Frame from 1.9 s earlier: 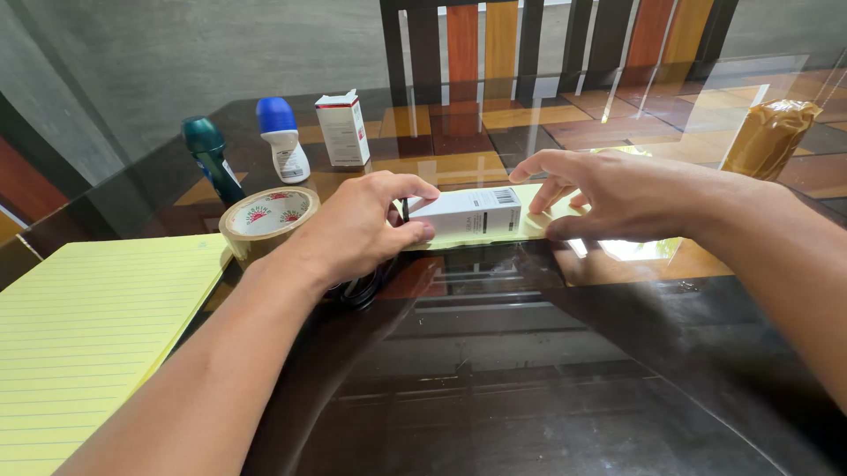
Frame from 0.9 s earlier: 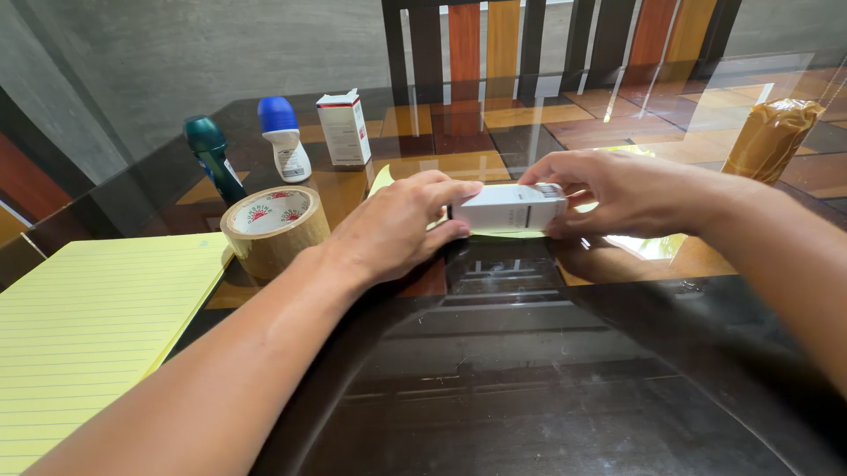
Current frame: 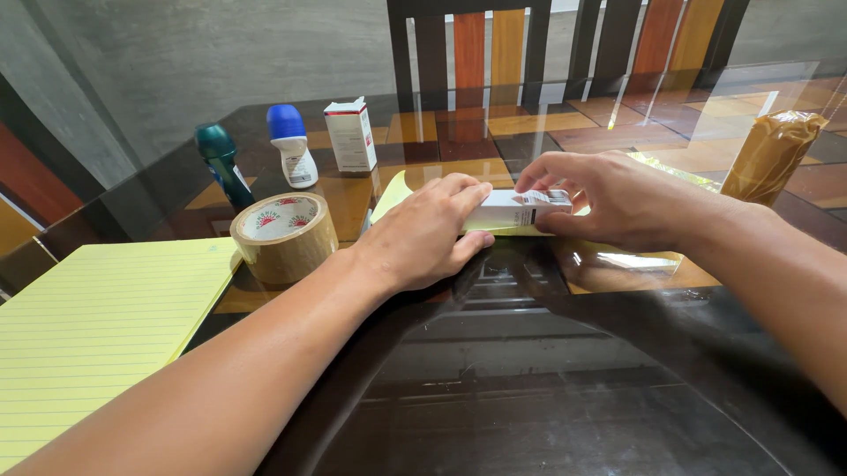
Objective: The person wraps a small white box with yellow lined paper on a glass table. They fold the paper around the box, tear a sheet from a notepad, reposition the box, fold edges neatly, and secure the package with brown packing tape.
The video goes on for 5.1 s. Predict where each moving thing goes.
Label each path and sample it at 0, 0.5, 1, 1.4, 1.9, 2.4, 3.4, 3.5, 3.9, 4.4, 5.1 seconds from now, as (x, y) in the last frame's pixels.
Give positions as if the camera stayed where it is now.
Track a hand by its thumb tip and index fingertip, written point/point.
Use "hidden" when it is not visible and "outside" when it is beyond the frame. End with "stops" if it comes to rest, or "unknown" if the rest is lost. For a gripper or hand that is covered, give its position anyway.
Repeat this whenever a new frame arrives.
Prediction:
small white box with barcode: (513, 209) (520, 218) (509, 256) (512, 270) (510, 269) (511, 267) (506, 244) (505, 244) (507, 242) (508, 241) hidden
narrow strip of yellow paper: (510, 231) (513, 240) (503, 279) (500, 293) (501, 293) (499, 291) (499, 270) (498, 270) (509, 268) (513, 267) (507, 249)
left hand: (493, 238)/(489, 188) (482, 234)/(491, 205) (464, 276)/(477, 239) (464, 289)/(475, 253) (464, 289)/(475, 258) (469, 276)/(480, 249) (461, 241)/(472, 236) (458, 244)/(470, 243) (477, 253)/(473, 250) (489, 274)/(478, 253) (487, 233)/(484, 233)
right hand: (534, 224)/(522, 184) (539, 250)/(531, 196) (526, 299)/(511, 223) (531, 309)/(521, 244) (530, 302)/(521, 247) (539, 290)/(522, 248) (532, 283)/(524, 237) (532, 283)/(526, 242) (536, 278)/(521, 240) (539, 273)/(528, 241) (514, 248)/(500, 217)

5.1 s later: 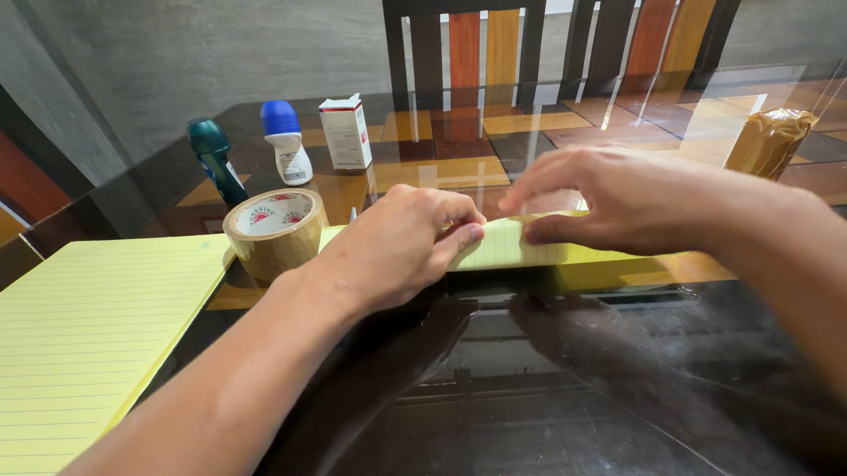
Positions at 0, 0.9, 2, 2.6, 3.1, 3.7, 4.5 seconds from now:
narrow strip of yellow paper: (503, 245) (490, 234) (488, 203) (478, 215) (480, 205) (362, 211) (362, 211)
left hand: (483, 230)/(480, 230) (474, 253)/(480, 232) (482, 225)/(462, 173) (449, 242)/(437, 230) (443, 229)/(446, 215) (287, 248)/(295, 243) outside
right hand: (510, 244)/(496, 214) (503, 263)/(501, 224) (512, 222)/(519, 182) (503, 232)/(502, 223) (513, 227)/(512, 206) (296, 257)/(317, 247) outside

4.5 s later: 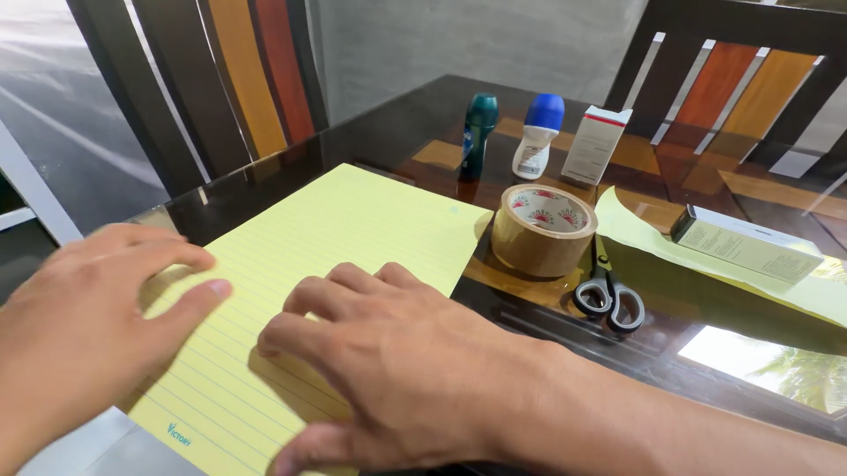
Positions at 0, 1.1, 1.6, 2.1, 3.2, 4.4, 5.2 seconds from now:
yellow lined notepad: (298, 271) (301, 233) (711, 296) (807, 372) (845, 387) stops
left hand: (218, 283)/(195, 262) (169, 181)/(178, 148) (612, 217)/(591, 197) (697, 287)/(676, 268) (696, 309)/(667, 312) stops
right hand: (284, 473)/(275, 342) (463, 331)/(352, 265) (827, 422)/(767, 302) outside outside outside outside

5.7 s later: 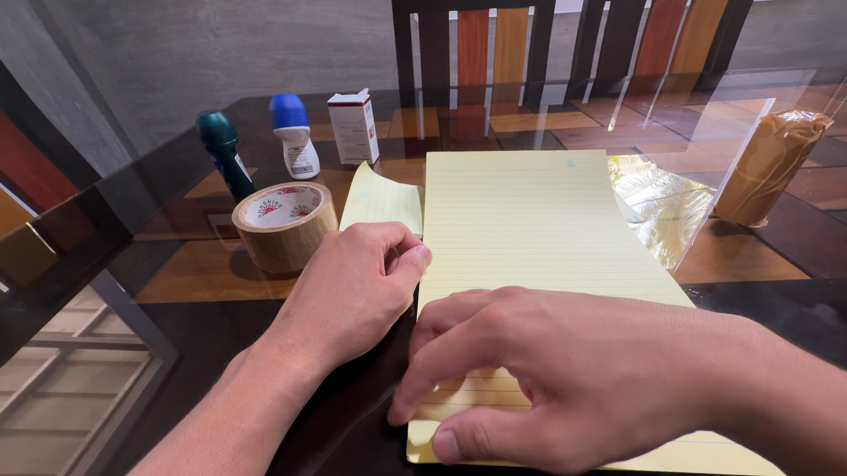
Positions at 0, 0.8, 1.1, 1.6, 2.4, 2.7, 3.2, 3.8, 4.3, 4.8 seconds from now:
full yellow lined sheet: hidden (583, 290) (620, 259) (636, 256) (644, 261) (622, 259) (644, 264) (651, 252) (662, 254) (644, 191)
left hand: (432, 248)/(422, 264) (433, 175)/(430, 193) (488, 162)/(481, 180) (457, 183)/(451, 190) (504, 185)/(495, 161) (457, 179)/(462, 160) (457, 209)/(437, 151) (481, 212)/(448, 178) (469, 216)/(459, 205) (515, 206)/(495, 170)
right hand: (440, 454)/(411, 430) (522, 190)/(543, 204) (574, 126)/(598, 156) (638, 163)/(632, 164) (507, 181)/(514, 139) (468, 200)/(491, 178) (522, 179)/(550, 174) (566, 163)/(590, 160) (588, 169)/(596, 142) (489, 117)/(505, 95)

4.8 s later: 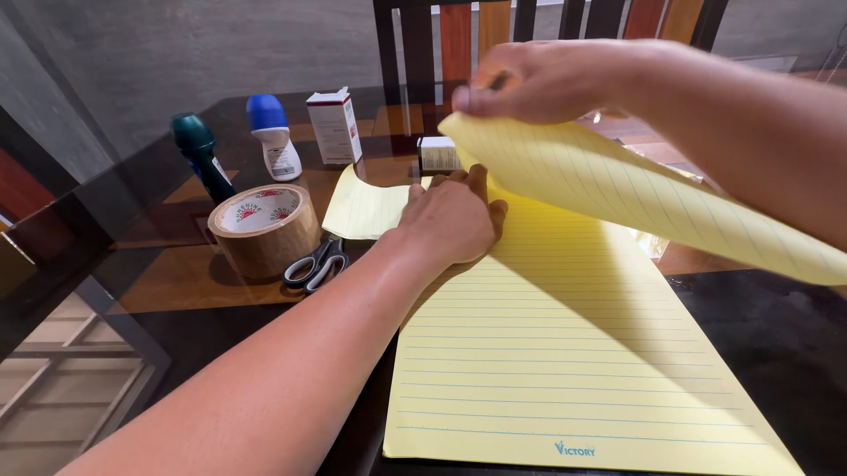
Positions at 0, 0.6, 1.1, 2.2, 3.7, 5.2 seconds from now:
yellow lined notepad: (536, 297) (536, 297) (536, 297) (536, 297) (451, 300) (363, 116)
full yellow lined sheet: (622, 185) (637, 233) (643, 264) (702, 174) (630, 321) (603, 288)
left hand: (497, 203)/(477, 167) (512, 203)/(480, 179) (486, 203)/(456, 181) (454, 197)/(425, 176) (445, 194)/(401, 166) (353, 66)/(349, 67)
right hand: (466, 115)/(483, 92) (518, 167)/(533, 150) (555, 158)/(575, 148) (651, 35)/(670, 27) (504, 216)/(519, 194) (564, 195)/(547, 175)

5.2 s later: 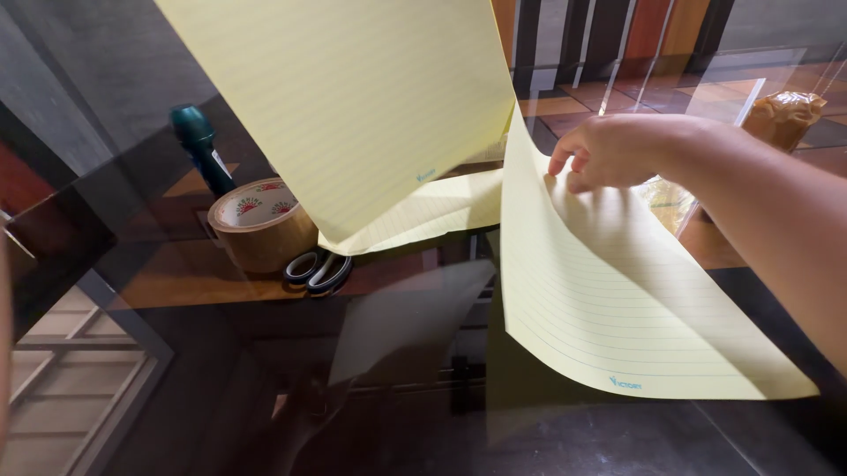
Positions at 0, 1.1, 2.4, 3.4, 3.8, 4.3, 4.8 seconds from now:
yellow lined notepad: (364, 106) (573, 222) (138, 310) outside outside stops
full yellow lined sheet: (609, 284) (741, 415) stops
left hand: (353, 55)/(349, 56) (443, 74)/(452, 98) (83, 212)/(119, 223) outside outside (266, 178)/(267, 187) (466, 258)/(441, 211)
right hand: (569, 189)/(552, 169) (598, 138)/(575, 122) (281, 168)/(270, 184) (80, 253)/(102, 289) (78, 229)/(127, 277) (350, 146)/(361, 167) (557, 241)/(525, 194)

